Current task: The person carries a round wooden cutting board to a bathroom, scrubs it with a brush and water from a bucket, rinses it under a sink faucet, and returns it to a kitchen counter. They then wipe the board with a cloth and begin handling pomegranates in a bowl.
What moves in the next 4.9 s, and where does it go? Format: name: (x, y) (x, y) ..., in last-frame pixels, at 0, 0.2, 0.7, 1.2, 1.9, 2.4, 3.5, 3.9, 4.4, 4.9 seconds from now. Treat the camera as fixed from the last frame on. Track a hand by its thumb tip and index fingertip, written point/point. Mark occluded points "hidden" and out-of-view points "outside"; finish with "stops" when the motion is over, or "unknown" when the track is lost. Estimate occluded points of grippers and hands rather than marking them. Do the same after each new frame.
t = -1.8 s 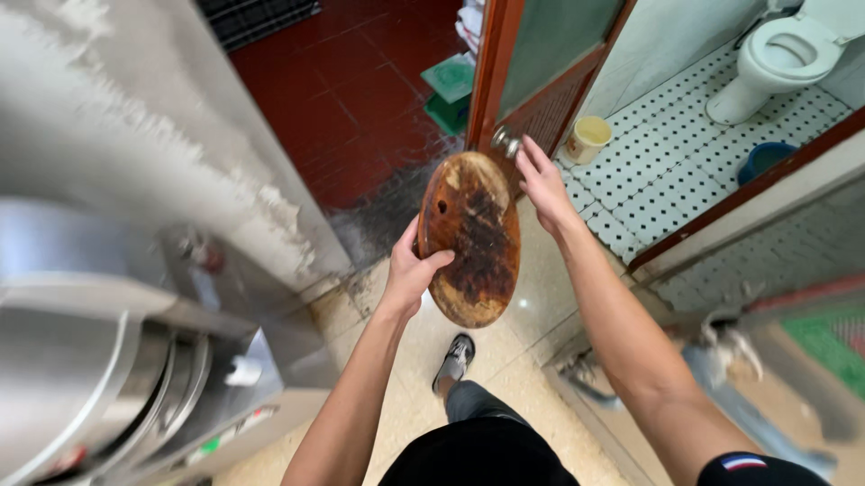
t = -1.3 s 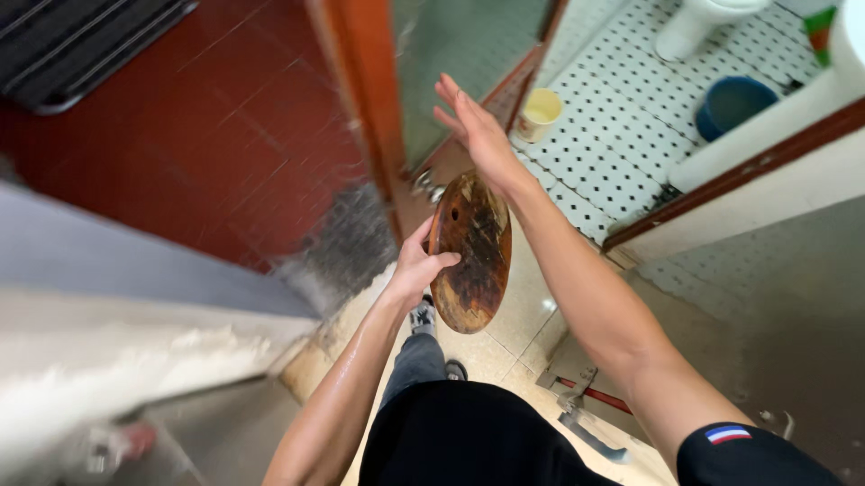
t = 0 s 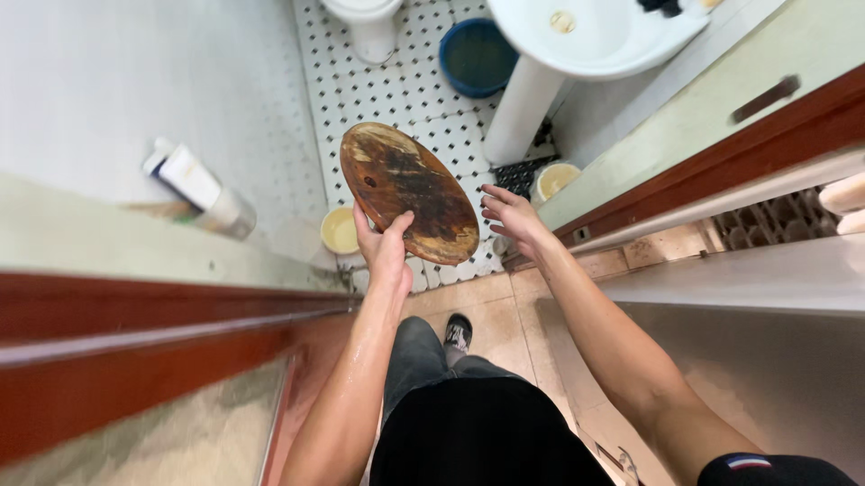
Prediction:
round wooden cutting board: (409, 193) (412, 104) outside outside outside outside outside (361, 5) (372, 136) (394, 20)
white and blue scrub brush: hidden hidden hidden outside outside outside outside (427, 31) (489, 95) (481, 57)
white toilet lid: outside outside outside outside outside outside (383, 7) stops
left hand: (412, 215)/(365, 186) (425, 166)/(381, 136) (442, 59)/(416, 34) (429, 13)/outside outside outside outside (372, 67)/(346, 77) (380, 147)/(364, 164) (400, 75)/(392, 75)
right hand: (479, 191)/(477, 178) (494, 154)/(492, 143) (528, 22)/(520, 28) outside outside outside outside (422, 22)/(419, 12) (476, 96)/(471, 102) (470, 47)/(467, 48)

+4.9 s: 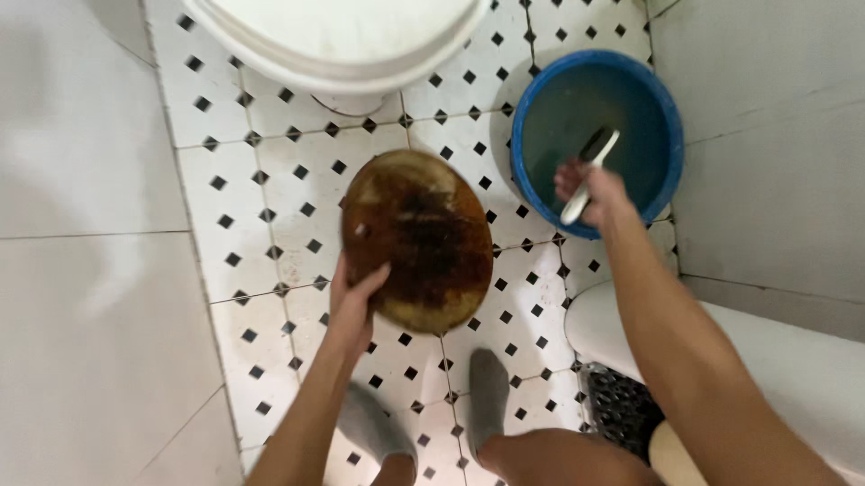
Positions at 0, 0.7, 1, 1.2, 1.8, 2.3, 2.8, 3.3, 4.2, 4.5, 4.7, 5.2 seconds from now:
round wooden cutting board: (416, 242) (479, 242) (475, 230) (475, 230) (475, 230) (429, 214) (417, 199) (421, 198) (430, 198) (431, 198) (432, 207) (430, 215)
white and blue scrub brush: (589, 177) (534, 150) (619, 154) (592, 150) (609, 162) (454, 186) (432, 213) (440, 173) (423, 134) (464, 121) (460, 148) (382, 209)
left hand: (395, 251)/(366, 215) (410, 172)/(370, 152) (451, 210)/(436, 173) (484, 218)/(493, 187) (471, 240)/(460, 191) (449, 226)/(408, 169) (438, 253)/(398, 176) (439, 252)/(397, 171) (454, 257)/(450, 219) (454, 251)/(448, 214) (459, 252)/(449, 216) (444, 279)/(441, 222)
right hand: (564, 148)/(552, 141) (512, 147)/(490, 137) (609, 143)/(598, 133) (571, 145)/(556, 129) (598, 149)/(591, 133) (443, 196)/(446, 163) (425, 207)/(421, 185) (431, 174)/(434, 163) (403, 152)/(405, 121) (442, 130)/(448, 98) (450, 144)/(456, 106) (382, 200)/(365, 175)

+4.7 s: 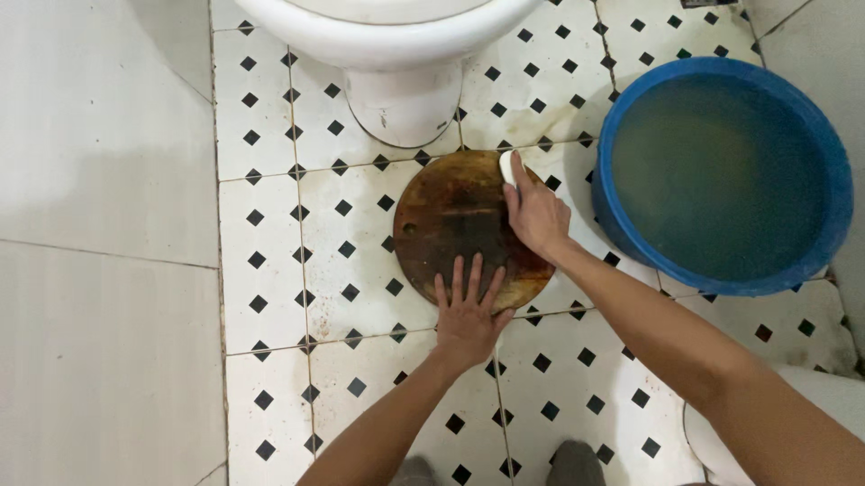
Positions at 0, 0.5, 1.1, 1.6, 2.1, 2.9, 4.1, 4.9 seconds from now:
round wooden cutting board: (476, 232) (473, 245) (466, 232) (468, 228) (507, 268) (500, 263) (507, 286) (493, 219)
white and blue scrub brush: (514, 180) (419, 251) (407, 234) (440, 187) (508, 180) (486, 174) (575, 235) (562, 160)
left hand: (515, 310)/(502, 265) (495, 344)/(492, 273) (506, 336)/(498, 262) (518, 321)/(501, 254) (544, 360)/(539, 284) (505, 365)/(516, 288) (443, 234)/(426, 251) (474, 199)/(468, 166)
right hand: (501, 174)/(508, 131) (419, 239)/(401, 211) (401, 227)/(386, 199) (434, 182)/(444, 179) (486, 185)/(484, 143) (464, 184)/(489, 201) (553, 244)/(576, 220) (545, 177)/(582, 124)

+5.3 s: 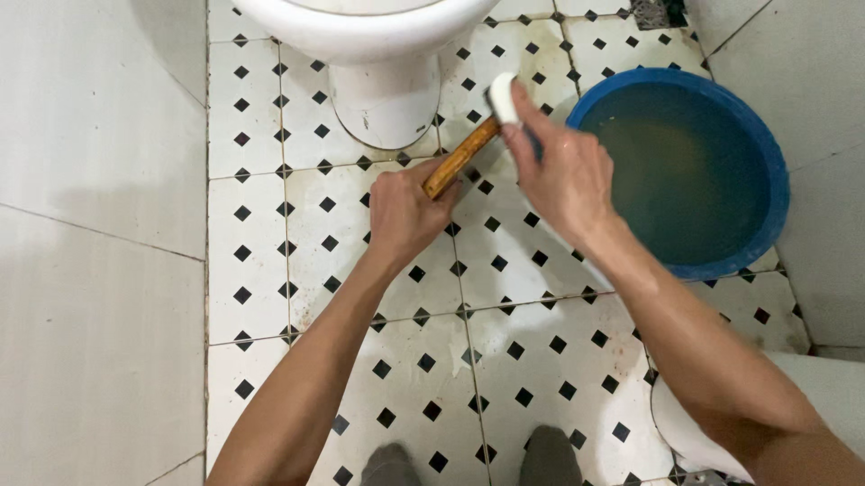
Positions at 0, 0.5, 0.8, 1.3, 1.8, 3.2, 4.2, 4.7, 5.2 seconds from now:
round wooden cutting board: (457, 162) (458, 162) (449, 189) (463, 193) (451, 196) (450, 246) (485, 253) stops
white and blue scrub brush: (516, 120) (496, 135) (488, 127) (550, 146) (448, 165) (468, 168) (643, 177) (582, 167) (612, 168)
left hand: (453, 189)/(448, 162) (444, 192)/(438, 160) (430, 200)/(420, 179) (439, 213)/(430, 175) (435, 188)/(423, 181) (411, 220)/(405, 227) (464, 214)/(422, 213) (468, 209)/(431, 198) (476, 188)/(437, 187)
right hand: (484, 135)/(489, 87) (490, 147)/(492, 103) (490, 141)/(491, 102) (550, 100)/(528, 109) (462, 171)/(478, 111) (455, 178)/(461, 145) (636, 141)/(611, 151) (563, 162)/(569, 158) (590, 139)/(566, 147)

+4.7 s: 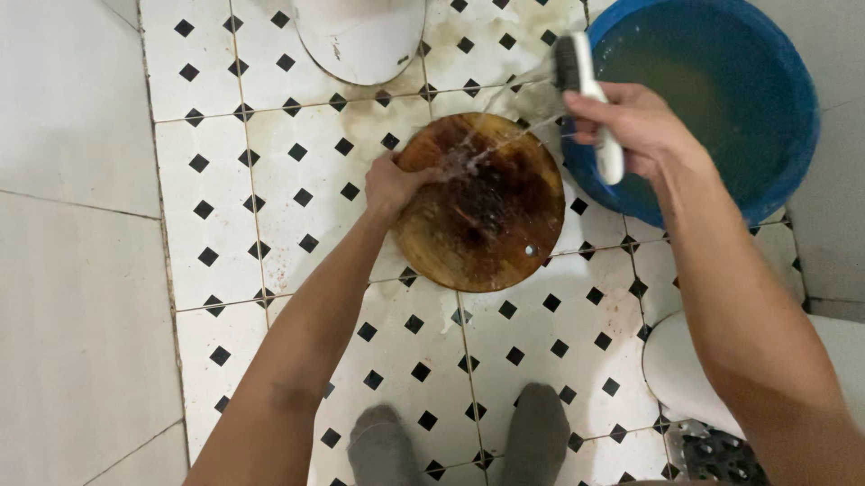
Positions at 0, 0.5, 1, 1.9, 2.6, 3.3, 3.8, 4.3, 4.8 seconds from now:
round wooden cutting board: (477, 203) (479, 202) (462, 122) (447, 132) (479, 125) (472, 107) (476, 99) (469, 112) (423, 152)
white and blue scrub brush: (591, 108) (627, 109) (527, 109) (555, 85) (694, 115) (569, 61) (487, 97) (567, 105) (542, 152)
left hand: (457, 159)/(415, 145) (466, 133)/(422, 131) (449, 80)/(445, 61) (434, 133)/(419, 107) (459, 131)/(436, 118) (456, 124)/(440, 114) (453, 127)/(435, 116) (434, 153)/(441, 103) (417, 210)/(408, 180)
right hand: (569, 101)/(574, 96) (606, 72)/(574, 82) (533, 68)/(524, 55) (531, 52)/(533, 14) (683, 84)/(703, 63) (543, 66)/(553, 18) (507, 111)/(505, 59) (552, 78)/(550, 53) (517, 131)/(525, 115)

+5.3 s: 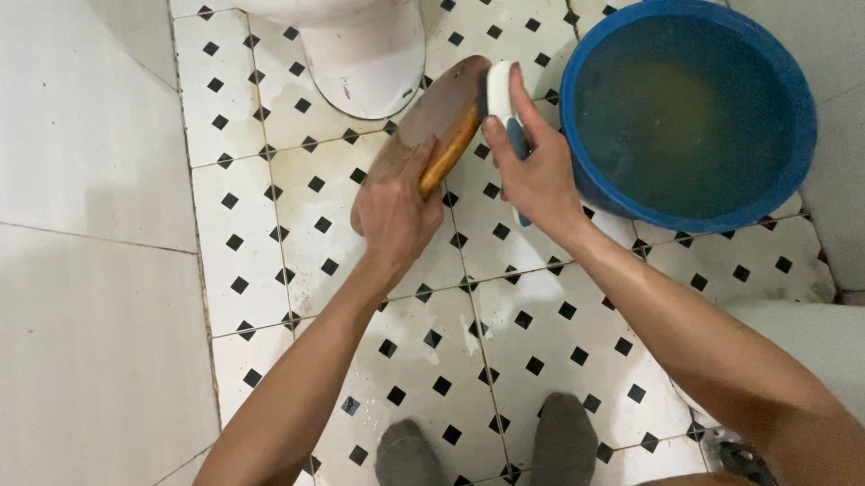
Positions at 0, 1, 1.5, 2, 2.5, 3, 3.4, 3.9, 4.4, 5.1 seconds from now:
round wooden cutting board: (426, 146) (440, 176) (474, 244) (479, 242) (476, 239) (478, 229) (476, 226) (483, 217) (474, 219) (470, 219)
white and blue scrub brush: (511, 135) (533, 108) (467, 195) (435, 194) (434, 229) (474, 185) (429, 247) (445, 173) (449, 241) (439, 222)
left hand: (431, 195)/(430, 143) (404, 197)/(399, 173) (425, 226)/(419, 219) (428, 231)/(417, 219) (424, 226)/(416, 213) (416, 202)/(412, 201) (402, 197)/(414, 204) (388, 199)/(412, 199) (405, 194)/(409, 192) (409, 216)/(402, 213)
right hand: (481, 144)/(509, 81) (506, 39)/(494, 86) (456, 198)/(456, 167) (423, 202)/(421, 177) (432, 226)/(419, 194) (466, 193)/(470, 156) (426, 245)/(409, 210) (433, 187)/(435, 158) (454, 240)/(446, 205) (444, 217)/(435, 178)

